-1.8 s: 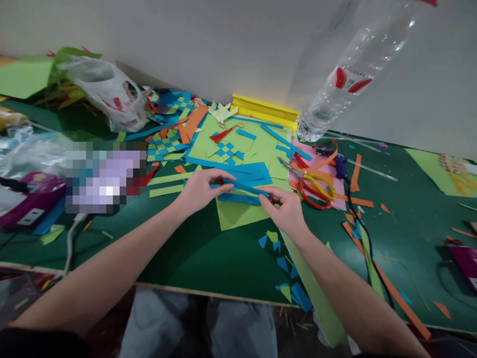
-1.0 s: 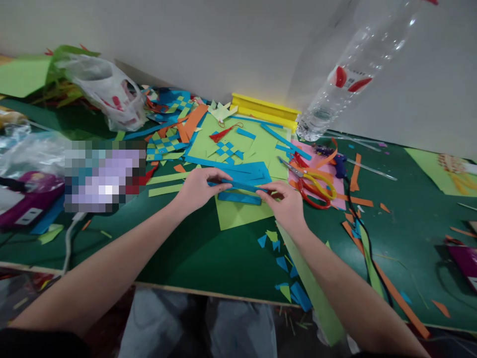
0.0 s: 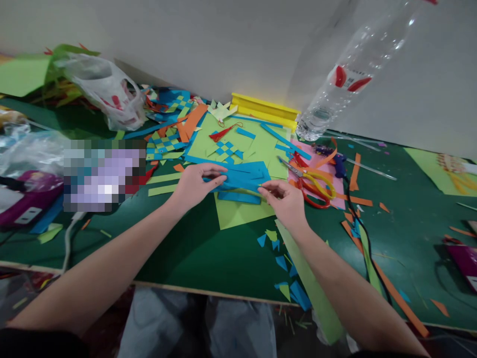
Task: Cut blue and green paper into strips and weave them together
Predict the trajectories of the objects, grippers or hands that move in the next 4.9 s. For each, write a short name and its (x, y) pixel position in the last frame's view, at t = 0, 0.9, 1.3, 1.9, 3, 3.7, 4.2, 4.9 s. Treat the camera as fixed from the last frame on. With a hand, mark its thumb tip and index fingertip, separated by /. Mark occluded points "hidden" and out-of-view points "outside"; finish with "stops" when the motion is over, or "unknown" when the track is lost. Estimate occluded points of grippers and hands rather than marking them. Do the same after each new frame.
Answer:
blue paper strip: (239, 176) (239, 176) (239, 176) (245, 182) (242, 186) (239, 188) (244, 191) (245, 187)
left hand: (228, 178)/(227, 173) (224, 186)/(224, 184) (222, 185)/(226, 179) (235, 189)/(239, 185) (237, 190)/(241, 182) (242, 199)/(246, 184) (241, 194)/(245, 181) (236, 186)/(236, 181)
right hand: (260, 188)/(261, 188) (261, 191)/(259, 196) (259, 192)/(258, 198) (262, 187)/(276, 168) (258, 196)/(255, 194) (249, 207)/(238, 198) (253, 194)/(256, 189) (257, 191)/(258, 190)

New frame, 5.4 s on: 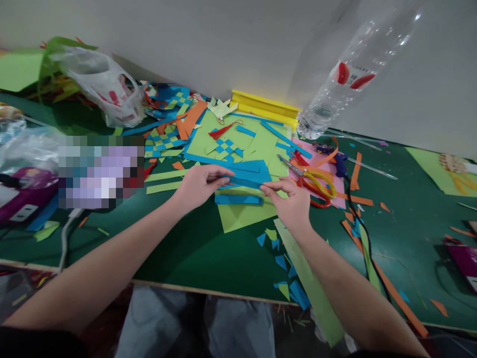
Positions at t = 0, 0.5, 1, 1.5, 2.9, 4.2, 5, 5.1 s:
blue paper strip: (245, 183) (236, 202) (236, 202) (236, 202) hidden hidden hidden hidden
blue paper sheet: (248, 171) (248, 171) (248, 171) (248, 171) (248, 174) (258, 163) stops
green paper strip: (165, 187) (165, 187) (165, 187) (165, 187) (165, 187) (153, 195) (238, 180) (247, 178)
left hand: (233, 180)/(233, 177) (221, 177)/(224, 169) (217, 172)/(222, 162) (216, 173)/(220, 164) (223, 178)/(230, 177) (216, 180)/(214, 178) (228, 181)/(231, 174) (225, 178)/(227, 171)
right hand: (261, 186)/(262, 186) (253, 194)/(254, 194) (255, 193)/(253, 191) (258, 191)/(256, 185) (256, 195)/(249, 186) (257, 191)/(259, 172) (258, 193)/(254, 178) (269, 182)/(269, 169)

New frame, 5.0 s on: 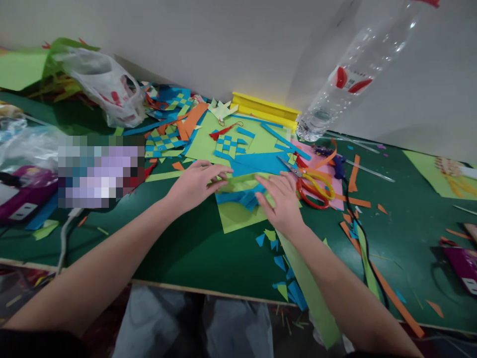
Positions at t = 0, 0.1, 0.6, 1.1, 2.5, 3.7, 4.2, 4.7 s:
green paper strip: (238, 180) (248, 178) (239, 174) (240, 177) (241, 186) (244, 185) (243, 185) (244, 189)
green paper strip: (167, 175) (167, 175) (167, 175) (167, 175) (167, 175) (167, 175) (167, 175) (206, 167)
left hand: (228, 182)/(231, 174) (225, 178)/(227, 171) (232, 183)/(238, 181) (234, 188)/(239, 181) (237, 192)/(236, 191) (226, 183)/(229, 184) (227, 182)/(225, 184) (207, 168)/(207, 162)
right hand: (257, 193)/(254, 179) (268, 183)/(268, 171) (243, 210)/(239, 185) (239, 219)/(232, 199) (256, 194)/(252, 197) (257, 191)/(257, 191) (261, 190)/(260, 193) (265, 186)/(262, 185)

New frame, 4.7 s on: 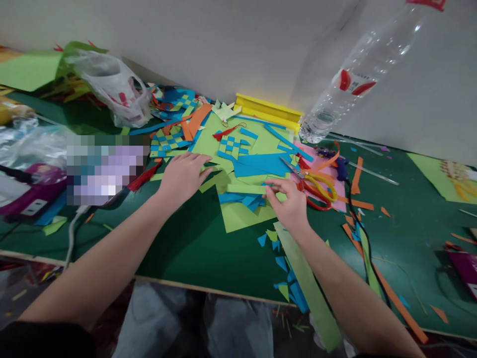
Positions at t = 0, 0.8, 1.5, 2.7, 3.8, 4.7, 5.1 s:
green paper strip: (210, 167) (215, 176) (247, 177) (250, 173) (246, 190) (247, 184) (246, 183)
left hand: (210, 168)/(210, 162) (212, 169)/(218, 166) (227, 175)/(233, 172) (239, 187)/(241, 176) (237, 189)/(238, 186) (233, 179)/(234, 179) (231, 180)/(231, 179)
right hand: (268, 187)/(264, 185) (266, 189)/(263, 188) (269, 186)/(267, 180) (250, 210)/(240, 205) (259, 192)/(261, 195) (263, 188)/(264, 187) (263, 187)/(263, 188)

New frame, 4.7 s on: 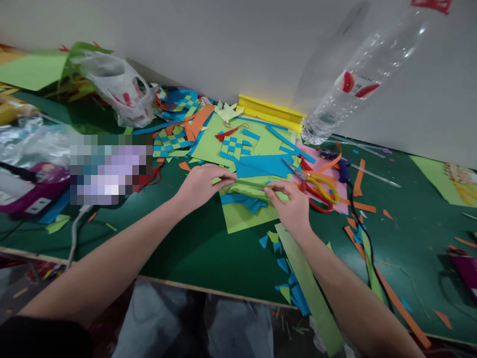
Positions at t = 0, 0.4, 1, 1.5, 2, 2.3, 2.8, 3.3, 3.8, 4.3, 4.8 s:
left hand: (236, 180)/(236, 180) (234, 181)/(233, 180) (233, 181)/(232, 180) (224, 182)/(222, 177) (214, 176)/(215, 174) (212, 175)/(216, 170) (197, 165)/(207, 150) (197, 154)/(207, 144) (230, 185)/(238, 188) (241, 205)/(246, 203) (240, 177)/(243, 177)
right hand: (265, 189)/(266, 188) (265, 189)/(265, 190) (266, 188)/(264, 188) (266, 190)/(264, 191) (254, 200)/(251, 190) (250, 206)/(247, 192) (250, 206)/(246, 193) (250, 205)/(248, 191) (245, 216)/(244, 183) (244, 222)/(246, 182) (245, 228)/(238, 198)

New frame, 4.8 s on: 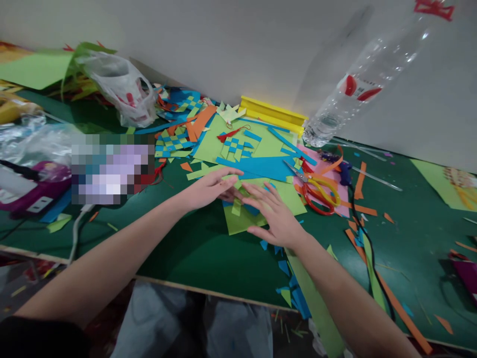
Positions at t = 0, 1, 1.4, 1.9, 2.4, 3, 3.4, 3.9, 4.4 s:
bunch of green paper strips: (241, 196) (242, 198) (249, 194) stops
left hand: (242, 179)/(245, 178) (241, 203)/(247, 177) (239, 199)/(253, 181) (241, 201)/(249, 180) (238, 197)/(241, 191) (236, 192)/(236, 189) (230, 182)/(237, 180) (242, 197)/(239, 188) (236, 189)/(234, 190)
right hand: (246, 230)/(240, 199) (249, 226)/(249, 221) (250, 210)/(259, 182) (260, 197)/(260, 192) (262, 197)/(261, 194) (266, 195)/(259, 190) (267, 194)/(259, 188) (267, 194)/(261, 189) (261, 198)/(261, 191)

